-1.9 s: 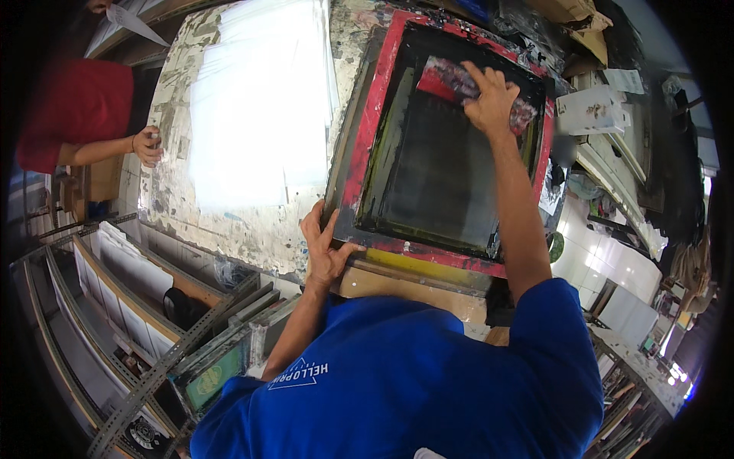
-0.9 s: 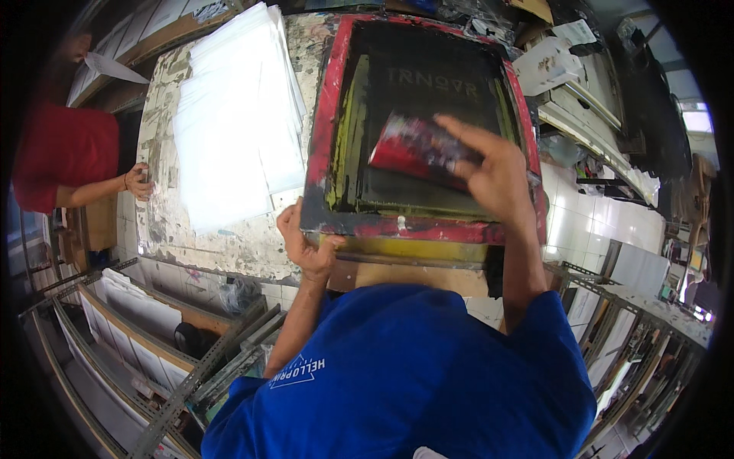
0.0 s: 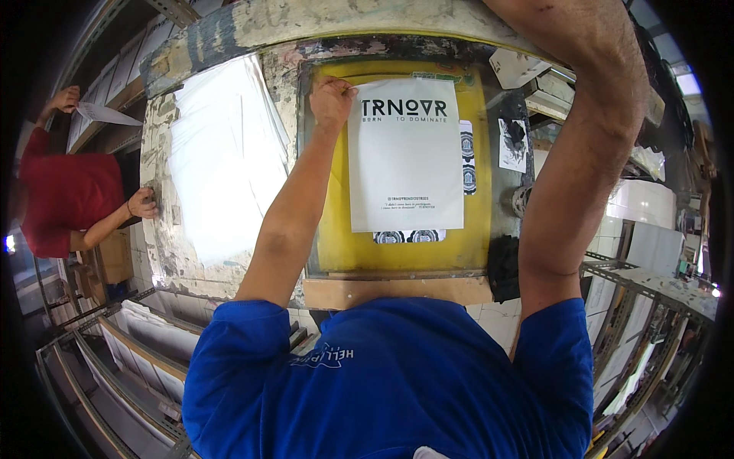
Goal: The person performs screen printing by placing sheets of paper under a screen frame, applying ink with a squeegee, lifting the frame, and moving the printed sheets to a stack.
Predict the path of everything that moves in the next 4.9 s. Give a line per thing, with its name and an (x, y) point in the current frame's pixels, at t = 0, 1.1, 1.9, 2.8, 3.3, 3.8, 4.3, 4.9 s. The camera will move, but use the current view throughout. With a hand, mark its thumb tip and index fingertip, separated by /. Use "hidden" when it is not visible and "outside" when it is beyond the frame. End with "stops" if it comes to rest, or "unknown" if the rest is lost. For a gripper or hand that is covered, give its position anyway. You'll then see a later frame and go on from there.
red screen printing frame: (367, 23) (416, 0) (419, 4) (422, 34) (349, 84) (400, 144) stops
ink-stained red squeegee: hidden hidden hidden hidden hidden (411, 224) (410, 123) (400, 55)
white paper sheet: (406, 155) (198, 194) (113, 260) (113, 260) (113, 260) (113, 260) hidden hidden
white paper sheet: hidden hidden (281, 198) (405, 154) (400, 167) stops
left hand: (355, 89)/(348, 84) (177, 215)/(170, 218) (322, 209)/(306, 188) (440, 211)/(446, 175) (376, 198)/(302, 138) (346, 256)/(311, 223) (348, 259)/(318, 230) (350, 262)/(317, 233)
right hand: outside outside outside outside (439, 76)/(417, 13) (406, 226)/(387, 191) (409, 132)/(389, 100) (398, 59)/(380, 40)

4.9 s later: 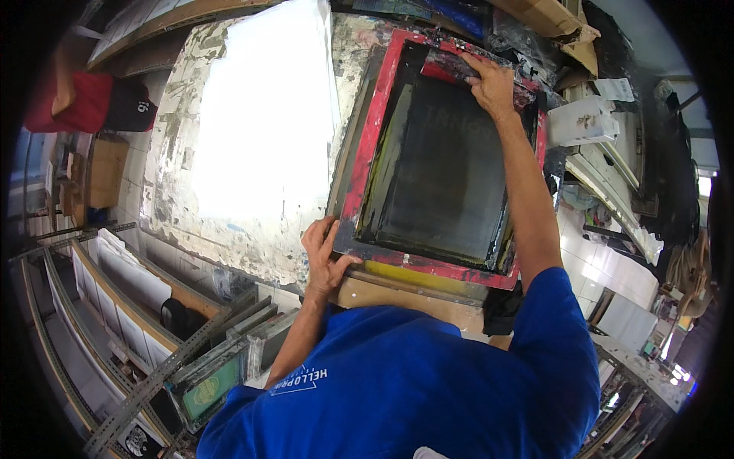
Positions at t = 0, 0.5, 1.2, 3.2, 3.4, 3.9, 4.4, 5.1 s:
red screen printing frame: (445, 158) (454, 159) (477, 42) (492, 40) (498, 41) (506, 46) (518, 65) (531, 88)
ink-stained red squeegee: (473, 76) (467, 213) (635, 104) (626, 62) (633, 67) (652, 103) hidden hidden
white paper sheet: hidden hidden hidden hidden (280, 127) (335, 134) (435, 147) (443, 170)
left hand: (362, 260)/(338, 222) (360, 254)/(329, 218) (407, 76)/(397, 61) (317, 157)/(311, 146) (311, 150)/(305, 148) (387, 193)/(379, 168) (449, 220)/(465, 207) (453, 247)/(469, 233)
right hand: (469, 79)/(461, 54) (460, 215)/(446, 187) (633, 131)/(642, 54) (615, 89)/(612, 33) (603, 94)/(607, 20) (606, 109)/(620, 33) (615, 100)/(626, 46) (608, 98)/(611, 47)

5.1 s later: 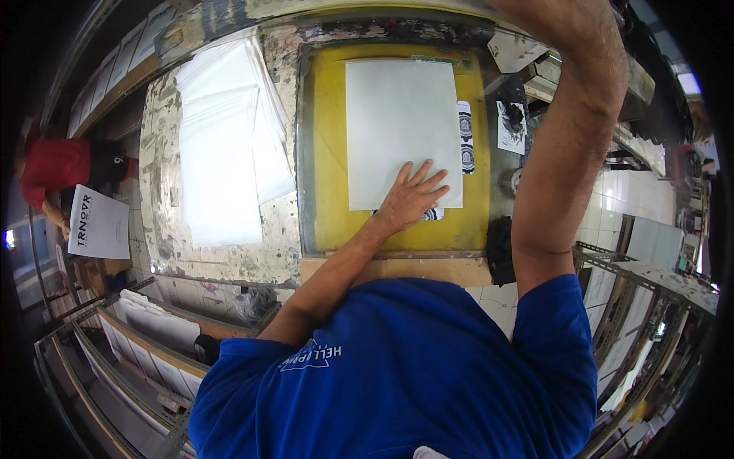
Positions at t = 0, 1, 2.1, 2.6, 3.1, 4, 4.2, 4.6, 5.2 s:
red screen printing frame: (378, 9) (329, 50) (396, 122) (395, 121) (401, 121) (354, 7) (346, 3) outside outside
ink-stained red squeegee: hidden hidden (406, 86) (394, 30) (409, 111) hidden hidden hidden hidden
white paper sheet: (403, 134) (398, 138) hidden hidden hidden (404, 134) (402, 133) (321, 118) (199, 156)
left hand: (435, 205)/(446, 187) (360, 163)/(299, 121) (346, 238)/(315, 211) (346, 240)/(315, 212) (338, 234)/(297, 210) (350, 74)/(346, 65) (353, 70)/(349, 69) (234, 118)/(235, 117) (168, 196)/(165, 197)
right hand: outside (428, 25)/outside (406, 92)/(384, 62) (394, 30)/(379, 9) (422, 113)/(406, 70) outside outside outside outside

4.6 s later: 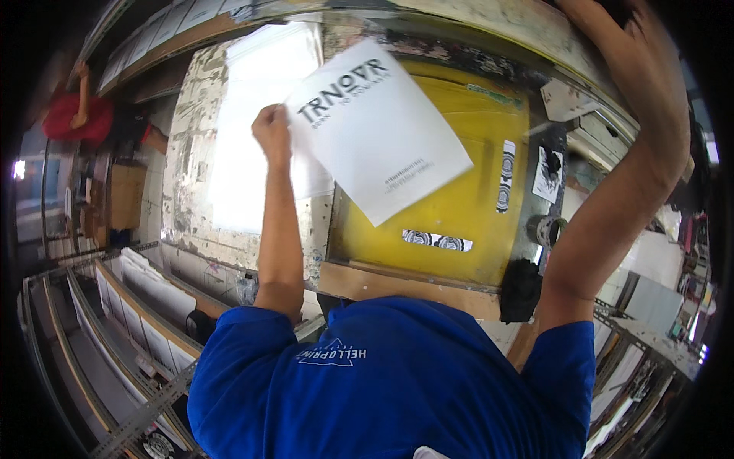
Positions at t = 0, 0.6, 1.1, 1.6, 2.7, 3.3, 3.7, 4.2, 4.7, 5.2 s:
red screen printing frame: (493, 29) (491, 25) (487, 24) (491, 28) (466, 39) (448, 147) (445, 147) (448, 146) (443, 149) (449, 144)
ink-stained red squeegee: hidden hidden hidden hidden hidden (452, 213) (447, 213) (460, 92) (459, 65) (463, 187)
white paper sheet: (373, 130) (241, 140) (241, 140) (241, 140) (241, 140) hidden hidden hidden hidden hidden
white paper sheet: hidden hidden hidden (334, 189) (461, 171) hidden hidden hidden hidden hidden
left hand: (280, 108)/(281, 107) (195, 170)/(192, 171) (260, 202)/(255, 200) (375, 204)/(362, 173) (451, 224)/(465, 190) (366, 240)/(334, 199) (369, 246)/(347, 211) (371, 252)/(347, 217) (372, 252)/(345, 217) (364, 245)/(335, 213)
right hand: outside outside outside (558, 2)/outside (579, 15)/outside (457, 219)/(451, 182) (437, 223)/(427, 184) (453, 97)/(442, 64) (451, 70)/(439, 47) (455, 192)/(435, 162)

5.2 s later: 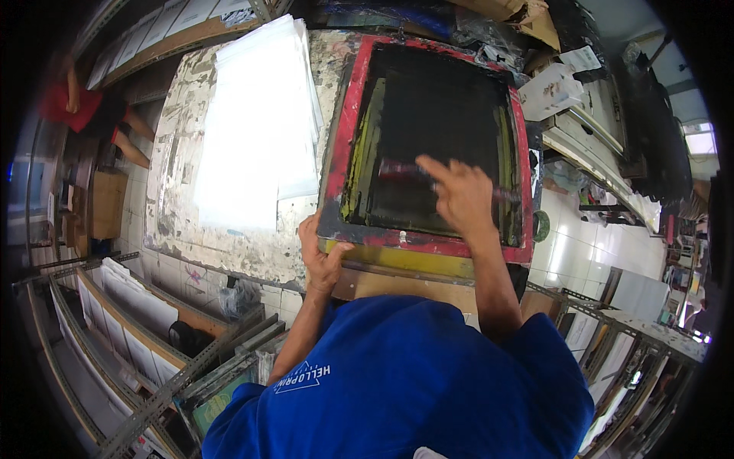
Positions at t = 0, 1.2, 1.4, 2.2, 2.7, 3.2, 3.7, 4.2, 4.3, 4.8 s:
red screen printing frame: (431, 145) (420, 50) (422, 41) (433, 39) (439, 37) (439, 33) (439, 34) (446, 42) (445, 43) (438, 48)
ink-stained red squeegee: (447, 181) (502, 10) (498, 1) (483, 1) (485, 4) outside hidden hidden hidden hidden
white paper sheet: hidden (452, 144) (418, 128) (230, 154) (168, 125) (168, 125) (168, 125) hidden hidden hidden
white paper sheet: hidden hidden hidden hidden hidden (274, 122) (369, 136) (432, 154) stops
left hand: (351, 242)/(322, 210) (379, 91)/(374, 91) (302, 113)/(304, 113) (197, 166)/(191, 168) (293, 140)/(290, 141) (306, 132)/(301, 133) (402, 192)/(409, 172) (443, 223)/(458, 207) unknown
right hand: (439, 187)/(420, 158) (518, 29)/outside (507, 26)/outside (519, 26)/outside (514, 35)/outside (512, 26)/outside (510, 19)/outside (521, 31)/outside (519, 32)/outside (513, 27)/(511, 3)

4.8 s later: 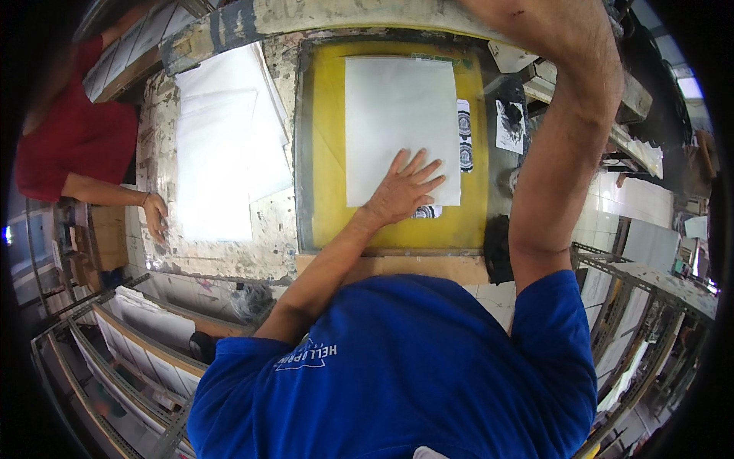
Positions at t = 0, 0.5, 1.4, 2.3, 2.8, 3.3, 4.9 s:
red screen printing frame: (367, 14) (394, 116) (396, 119) (400, 122) (387, 91) (366, 8) outside
ink-stained red squeegee: hidden (396, 163) (408, 83) (413, 61) (385, 66) hidden outside
white paper sheet: (401, 131) hidden hidden hidden (379, 187) (403, 134) (214, 135)
left hand: (431, 201)/(443, 178) (327, 211)/(276, 174) (344, 235)/(313, 207) (341, 233)/(303, 207) (258, 151)/(211, 134) (352, 72)/(344, 58) (239, 211)/(234, 209)
right hand: outside (416, 174)/(395, 135) (406, 90)/(387, 58) (422, 62)/(413, 26) (443, 94)/(407, 32) outside outside

